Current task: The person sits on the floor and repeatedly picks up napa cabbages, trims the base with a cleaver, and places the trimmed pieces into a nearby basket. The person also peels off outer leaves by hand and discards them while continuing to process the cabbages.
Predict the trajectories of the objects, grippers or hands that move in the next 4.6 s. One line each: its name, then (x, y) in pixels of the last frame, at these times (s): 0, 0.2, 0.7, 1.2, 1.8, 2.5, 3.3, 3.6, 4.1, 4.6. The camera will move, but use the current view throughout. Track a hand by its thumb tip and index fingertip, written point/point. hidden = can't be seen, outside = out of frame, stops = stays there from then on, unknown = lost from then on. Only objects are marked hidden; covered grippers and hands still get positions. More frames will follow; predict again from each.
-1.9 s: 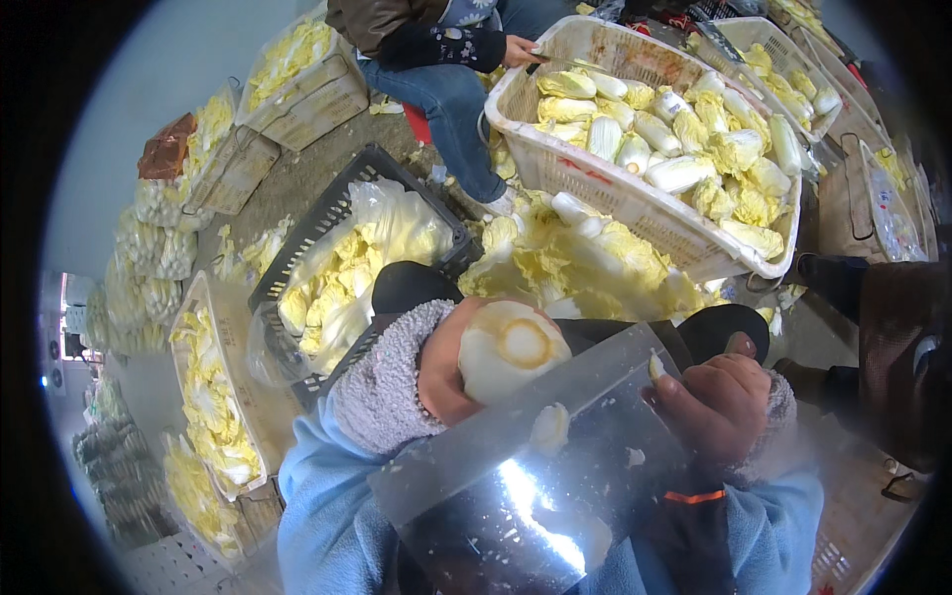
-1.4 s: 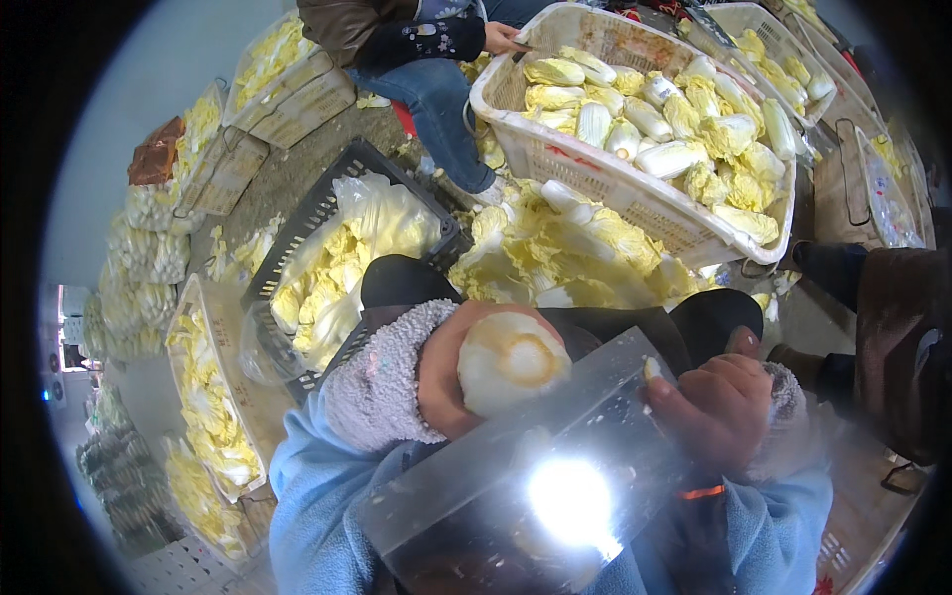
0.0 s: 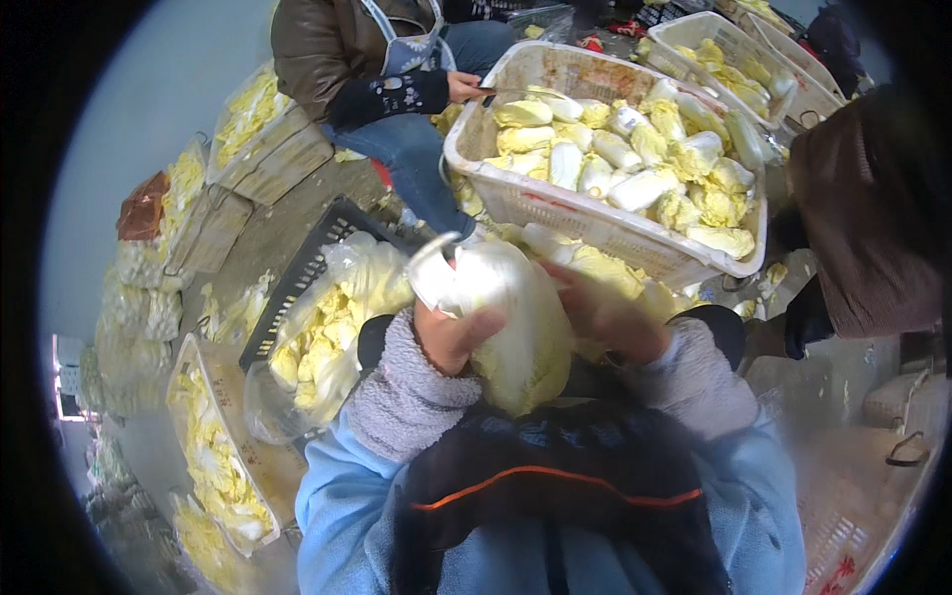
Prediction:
napa cabbage: (509, 324) (478, 317) (543, 328) (528, 280) (540, 240) (571, 231) (611, 239) (648, 233) (570, 249) (293, 350)
left hand: (499, 318)/(507, 263) (457, 284)/(482, 257) (478, 271)/(505, 262) (539, 324)/(553, 271) (487, 269)/(489, 243) (555, 242)/(562, 227) (597, 259)/(574, 217) (593, 265)/(569, 206) (591, 319)/(569, 220) (313, 348)/(277, 338)
right hand: (562, 329)/(538, 292) (577, 292)/(581, 250) (582, 346)/(552, 274) (585, 303)/(571, 278) (556, 273)/(541, 220) (572, 261)/(575, 208) (612, 252)/(606, 210) (677, 242)/(632, 207) (586, 268)/(590, 221) (593, 285)/(588, 266)

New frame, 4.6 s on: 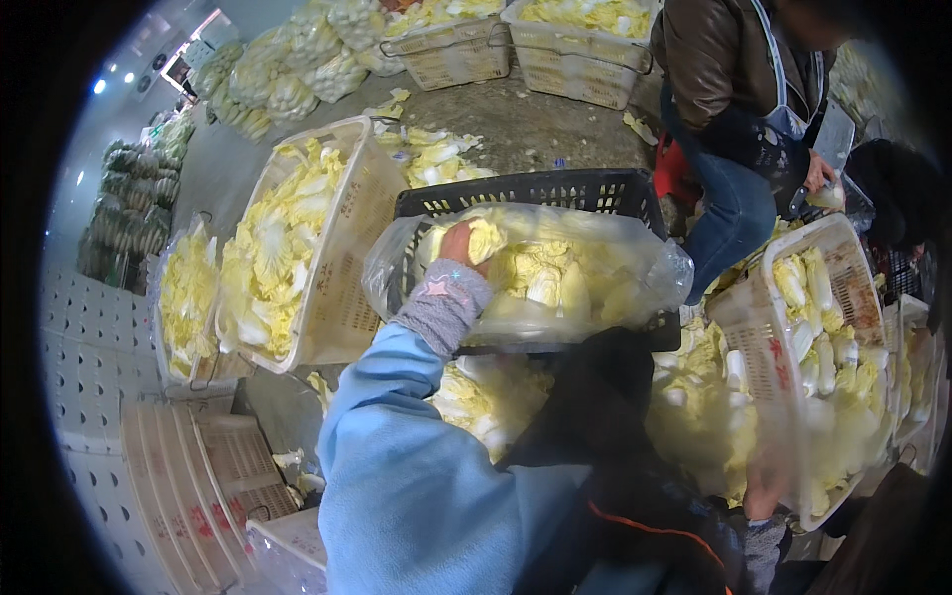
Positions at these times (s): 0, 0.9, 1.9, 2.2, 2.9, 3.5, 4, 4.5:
steel cleaver: hidden hidden hidden hidden (766, 510) outside outside outside
napa cabbage: hidden (841, 419) (710, 463) (673, 452) (714, 510) (718, 536) (725, 529) (714, 517)
left hand: (493, 259)/(469, 216) (559, 324)/(572, 302) (651, 486)/(758, 452) (639, 438)/(718, 408) (692, 519)/(756, 496) (690, 590)/(741, 529) (726, 545)/(746, 507) (678, 553)/(717, 520)
right hand: (753, 456)/(762, 441) (823, 427)/(857, 411) (691, 491)/(696, 479) (700, 446)/(704, 431) (768, 565)/(793, 554) (739, 589)/(753, 585) (739, 586)/(759, 577) (738, 577)/(763, 565)

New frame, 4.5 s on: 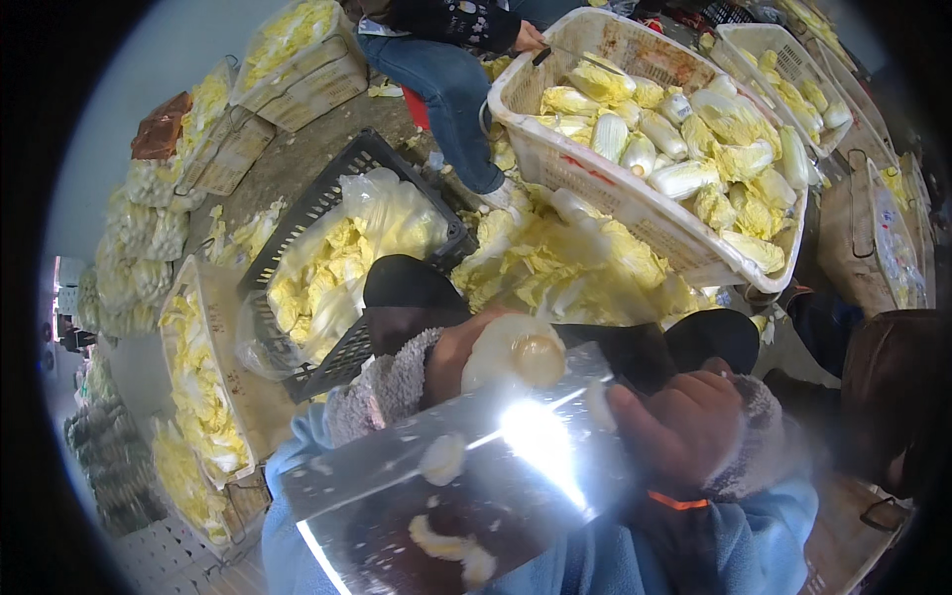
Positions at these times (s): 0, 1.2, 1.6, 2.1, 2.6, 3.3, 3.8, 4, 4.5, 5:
napa cabbage: (513, 357) (548, 237) (578, 242) (662, 251) (536, 253) (537, 241) (502, 257) (512, 261) (468, 323) (513, 354)
left hand: (485, 415)/(534, 357) (551, 261)/(566, 196) (552, 244)/(567, 211) (599, 278)/(610, 171) (518, 336)/(556, 202) (544, 324)/(550, 196) (514, 314)/(537, 247) (516, 307)/(534, 245) (412, 348)/(529, 302) (455, 402)/(558, 313)
right hand: (637, 405)/(621, 378) (548, 303)/(552, 219) (589, 282)/(602, 207) (667, 282)/(664, 211) (568, 301)/(575, 212) (541, 330)/(544, 222) (554, 317)/(579, 258) (554, 319)/(575, 257) (598, 240)/(620, 162) (552, 258)/(560, 241)

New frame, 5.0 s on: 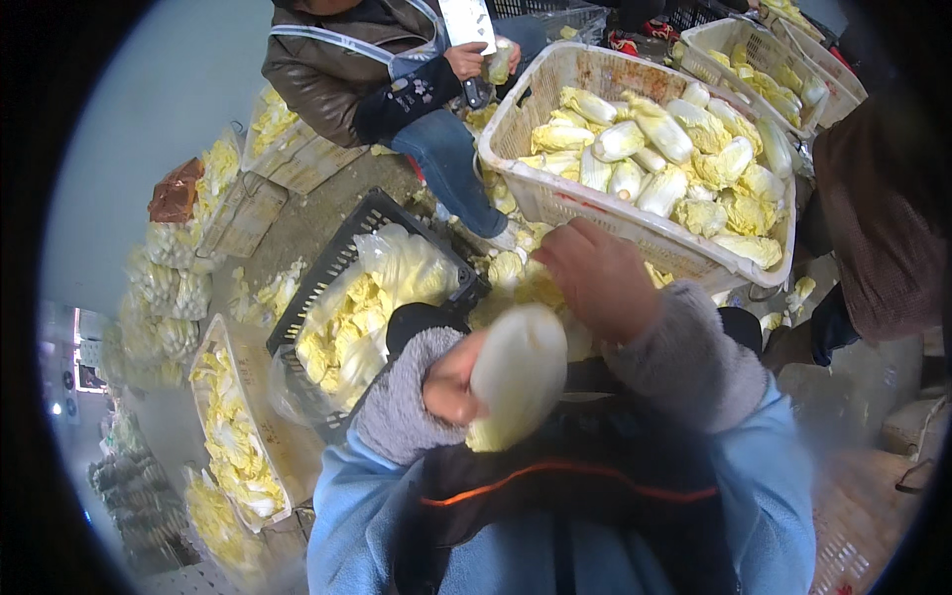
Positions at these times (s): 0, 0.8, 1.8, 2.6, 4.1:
napa cabbage: (516, 375) (463, 289) hidden hidden hidden
napa cabbage: hidden hidden hidden (664, 136) (474, 407)
left hand: (468, 421)/(554, 335) (467, 317)/(461, 223) (326, 369)/(333, 376) (343, 355)/(348, 351) (432, 450)/(517, 398)
right hand: (545, 288)/(551, 272) (516, 363)/(496, 267) (625, 346)/(618, 326) (661, 162)/(689, 144) (679, 362)/(685, 341)

